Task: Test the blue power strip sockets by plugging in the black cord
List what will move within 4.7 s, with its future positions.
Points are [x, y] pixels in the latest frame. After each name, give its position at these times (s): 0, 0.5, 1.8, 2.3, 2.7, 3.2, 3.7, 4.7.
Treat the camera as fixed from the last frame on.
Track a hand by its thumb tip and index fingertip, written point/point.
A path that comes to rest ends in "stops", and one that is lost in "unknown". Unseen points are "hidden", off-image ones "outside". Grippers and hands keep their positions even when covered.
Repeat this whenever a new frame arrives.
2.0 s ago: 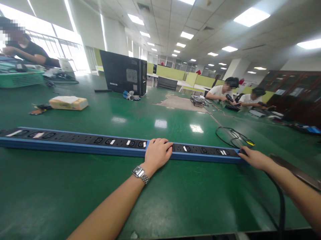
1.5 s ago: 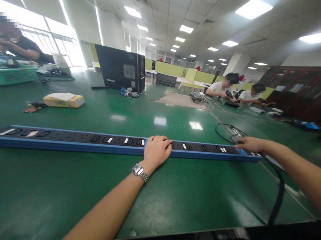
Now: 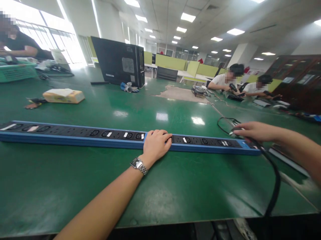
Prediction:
black power cord with plug: [277, 175] [255, 176] [207, 182] [187, 172] [202, 171] [223, 169] [217, 172] [211, 182]
left hand: [171, 139]/[172, 137] [171, 139]/[172, 136] [141, 132]/[141, 134] [135, 130]/[135, 136] stops
right hand: [234, 132]/[235, 132] [213, 139]/[217, 144] [177, 138]/[183, 139] [148, 135]/[156, 140] unknown

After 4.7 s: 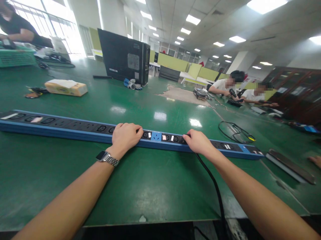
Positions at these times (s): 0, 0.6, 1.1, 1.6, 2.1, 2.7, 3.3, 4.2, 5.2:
black power cord with plug: [215, 183] [252, 177] [251, 183] [279, 179] [275, 179] [276, 181] [273, 185] [284, 186] [283, 194]
right hand: [185, 134]/[188, 135] [219, 140]/[220, 142] [217, 143]/[219, 144] [241, 137]/[243, 139] [237, 143]/[238, 144] [241, 143]/[243, 147] [240, 143]/[242, 146] [248, 144]/[247, 145] [246, 145]/[249, 146]

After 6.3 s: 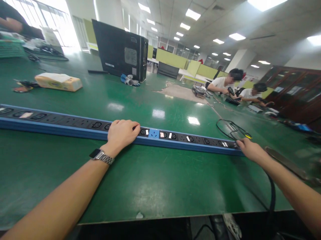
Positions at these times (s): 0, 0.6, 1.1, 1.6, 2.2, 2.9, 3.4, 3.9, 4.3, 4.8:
black power cord with plug: [273, 187] [272, 175] [255, 179] [251, 180] [247, 183] [219, 174] [214, 180] [204, 171] [202, 168] [190, 166]
left hand: [139, 126]/[139, 128] [139, 126]/[138, 128] [140, 126]/[138, 128] [140, 126]/[139, 128] [139, 126]/[139, 128] [139, 126]/[139, 128] [139, 126]/[139, 128] [147, 127]/[148, 129] [189, 138]/[189, 147] [167, 106]/[169, 118]
right hand: [236, 141]/[240, 143] [242, 135]/[244, 139] [216, 136]/[218, 143] [214, 136]/[219, 143] [214, 138]/[220, 141] [184, 132]/[185, 135] [182, 132]/[183, 133] [189, 130]/[190, 136] stops

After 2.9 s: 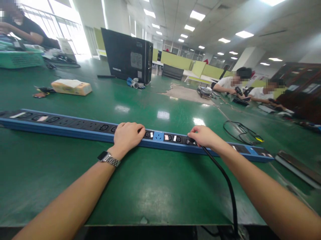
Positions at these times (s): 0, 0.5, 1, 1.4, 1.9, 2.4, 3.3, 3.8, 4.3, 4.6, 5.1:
black power cord with plug: [228, 181] [222, 186] [211, 176] [209, 173] [196, 172] [173, 184] [174, 181] [157, 174] [135, 191] [138, 189] [140, 186]
left hand: [144, 128]/[144, 130] [144, 129]/[144, 131] [152, 130]/[153, 131] [195, 142]/[195, 151] [173, 109]/[174, 121] [162, 131]/[160, 144] [164, 132]/[162, 146] [109, 105]/[112, 119] [126, 126]/[121, 138] [128, 127]/[123, 140] [127, 126]/[125, 139]

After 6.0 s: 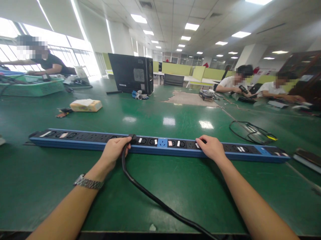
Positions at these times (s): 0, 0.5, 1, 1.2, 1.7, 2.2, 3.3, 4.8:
black power cord with plug: [149, 195] [180, 187] [182, 186] [182, 186] [181, 188] [181, 188] [181, 187] [227, 175]
left hand: [131, 137]/[128, 146] [165, 140]/[160, 153] [166, 140]/[161, 152] [166, 140]/[160, 152] [165, 141]/[160, 151] [162, 139]/[159, 151] [157, 140]/[159, 139] [157, 141]/[159, 139]
right hand: [197, 139]/[197, 142] [197, 139]/[198, 142] [197, 139]/[198, 142] [197, 139]/[198, 142] [197, 139]/[198, 142] [197, 139]/[197, 142] [179, 143]/[179, 141] [192, 141]/[190, 138]

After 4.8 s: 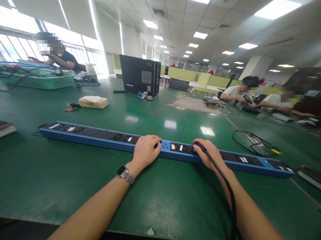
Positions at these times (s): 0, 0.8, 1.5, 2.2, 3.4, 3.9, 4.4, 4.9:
black power cord with plug: [228, 185] [215, 188] [211, 194] [229, 192] [224, 189] [215, 194] [215, 197] [220, 196]

